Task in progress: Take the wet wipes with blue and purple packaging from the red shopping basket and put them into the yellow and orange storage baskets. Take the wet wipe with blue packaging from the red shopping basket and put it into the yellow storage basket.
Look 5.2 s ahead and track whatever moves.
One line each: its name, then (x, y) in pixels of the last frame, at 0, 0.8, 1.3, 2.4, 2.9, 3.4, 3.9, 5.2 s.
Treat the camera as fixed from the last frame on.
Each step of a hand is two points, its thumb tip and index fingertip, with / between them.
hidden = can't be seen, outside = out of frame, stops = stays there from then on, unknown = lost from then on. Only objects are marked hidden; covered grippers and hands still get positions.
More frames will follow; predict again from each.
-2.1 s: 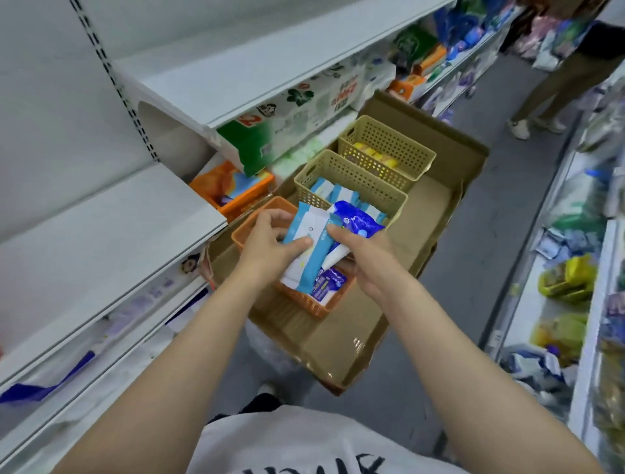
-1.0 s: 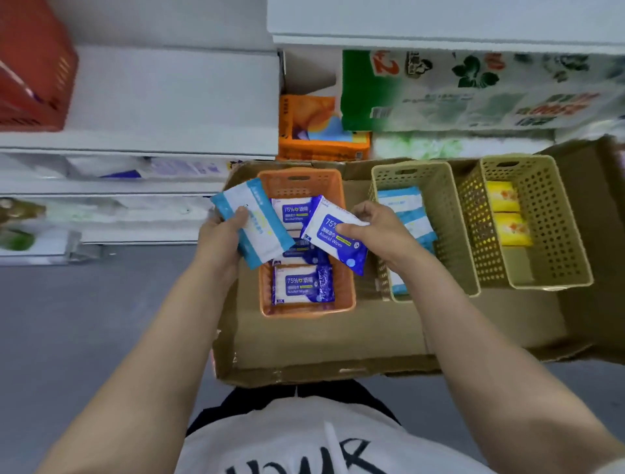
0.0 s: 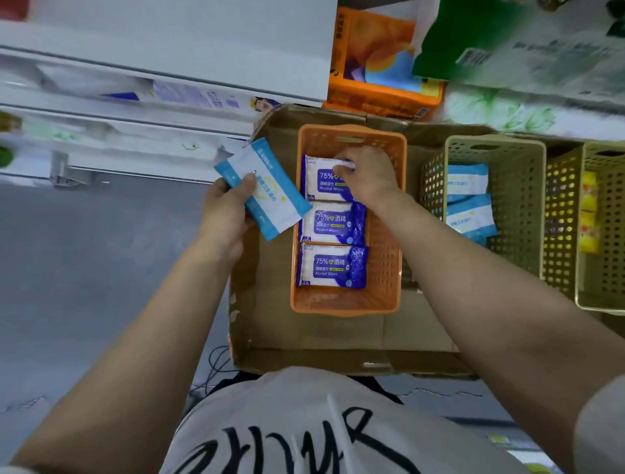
blue and white wipes pack: (263, 189) (325, 204) (512, 212) (473, 186) (483, 193) (483, 193) (483, 193) hidden
left hand: (253, 177)/(254, 174) (311, 189)/(311, 185) (428, 219)/(421, 209) (450, 229)/(436, 208) (449, 230)/(431, 208) (447, 232)/(426, 213) (70, 291)/(49, 241) outside
right hand: (334, 167)/(334, 155) (325, 191)/(330, 179) (491, 204)/(508, 201) (461, 189)/(464, 165) (455, 219)/(457, 203) (470, 215)/(473, 194) (310, 282)/(325, 220) outside

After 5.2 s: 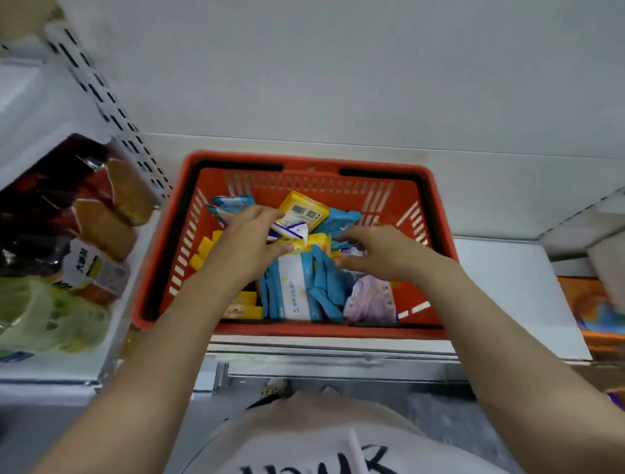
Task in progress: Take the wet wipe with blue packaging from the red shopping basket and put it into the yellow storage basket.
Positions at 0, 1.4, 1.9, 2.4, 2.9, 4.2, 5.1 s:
blue and white wipes pack: hidden (360, 237) (359, 237) (431, 264) outside outside outside
blue and white wipes pack: (292, 286) (295, 291) (292, 289) (345, 254) outside outside outside
left hand: (290, 244)/(281, 210) (303, 276)/(297, 249) (311, 266)/(304, 252) (343, 236)/(316, 228) outside outside outside
right hand: (336, 261)/(337, 236) (374, 241)/(377, 234) (368, 250)/(376, 232) (435, 271)/(434, 253) outside outside outside

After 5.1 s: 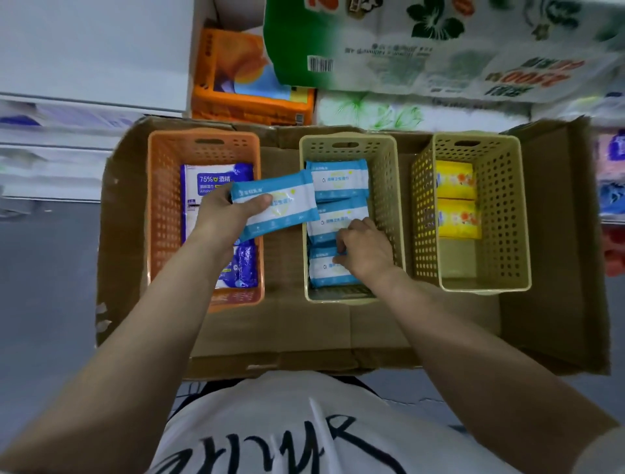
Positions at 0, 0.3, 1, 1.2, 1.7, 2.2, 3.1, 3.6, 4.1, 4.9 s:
blue and white wipes pack: (275, 204) (318, 201) (331, 180) stops
left hand: (270, 198)/(259, 190) (312, 191)/(305, 184) (310, 202)/(303, 172) (309, 201)/(302, 171) (304, 190)/(294, 169) outside outside outside outside outside
right hand: (334, 255)/(343, 247) (331, 170)/(336, 165) (343, 172)/(350, 151) (338, 176)/(348, 156) (338, 172)/(353, 158) (107, 211)/(127, 170) outside outside outside outside

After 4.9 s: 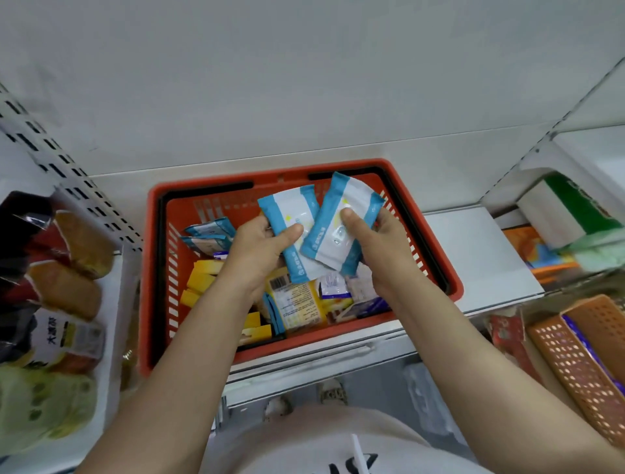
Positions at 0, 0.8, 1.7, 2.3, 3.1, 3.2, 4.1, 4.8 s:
blue and white wipes pack: (343, 224) outside outside outside (617, 308) stops
blue and white wipes pack: (296, 231) (624, 389) outside outside outside outside outside outside
left hand: (298, 227)/(298, 218) (582, 362)/(579, 334) outside outside outside outside outside outside
right hand: (345, 212)/(345, 209) outside outside outside outside outside outside outside

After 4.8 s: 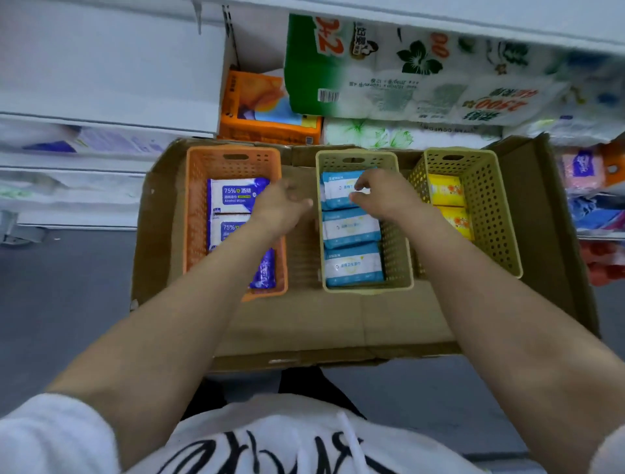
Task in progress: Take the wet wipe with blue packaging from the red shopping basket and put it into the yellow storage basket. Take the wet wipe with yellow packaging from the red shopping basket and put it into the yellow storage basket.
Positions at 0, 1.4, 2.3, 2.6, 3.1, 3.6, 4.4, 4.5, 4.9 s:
left hand: (312, 198)/(295, 183) outside outside outside outside outside outside outside outside
right hand: (350, 191)/(358, 186) outside outside outside outside outside outside outside outside/(32, 195)

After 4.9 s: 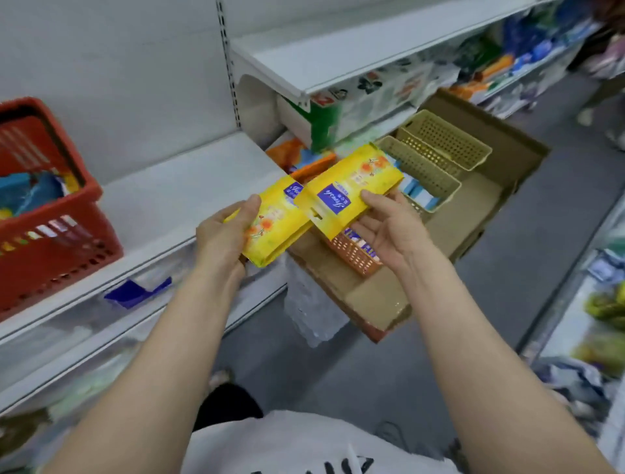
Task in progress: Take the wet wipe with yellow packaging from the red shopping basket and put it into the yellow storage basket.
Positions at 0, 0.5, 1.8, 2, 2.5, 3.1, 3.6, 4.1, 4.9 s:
yellow floral wipes pack: (350, 189) (418, 157) (377, 153) (363, 175) (382, 152) (431, 135) (469, 107) (465, 151) (468, 148)
yellow floral wipes pack: (273, 221) (349, 173) (314, 209) (315, 222) (347, 178) (379, 160) (418, 135) (422, 146) (438, 124)
left hand: (260, 201)/(257, 206) (353, 181)/(343, 177) (313, 204)/(311, 208) (319, 219)/(314, 225) (353, 181)/(344, 183) (382, 165)/(374, 164) (423, 138)/(413, 138) (429, 147)/(417, 151) (442, 129)/(432, 134)
right hand: (358, 194)/(367, 183) (418, 166)/(434, 161) (367, 163)/(368, 154) (357, 183)/(353, 177) (376, 167)/(366, 167) (422, 149)/(422, 149) (459, 121)/(452, 117) (453, 160)/(440, 159) (445, 119)/(436, 116)

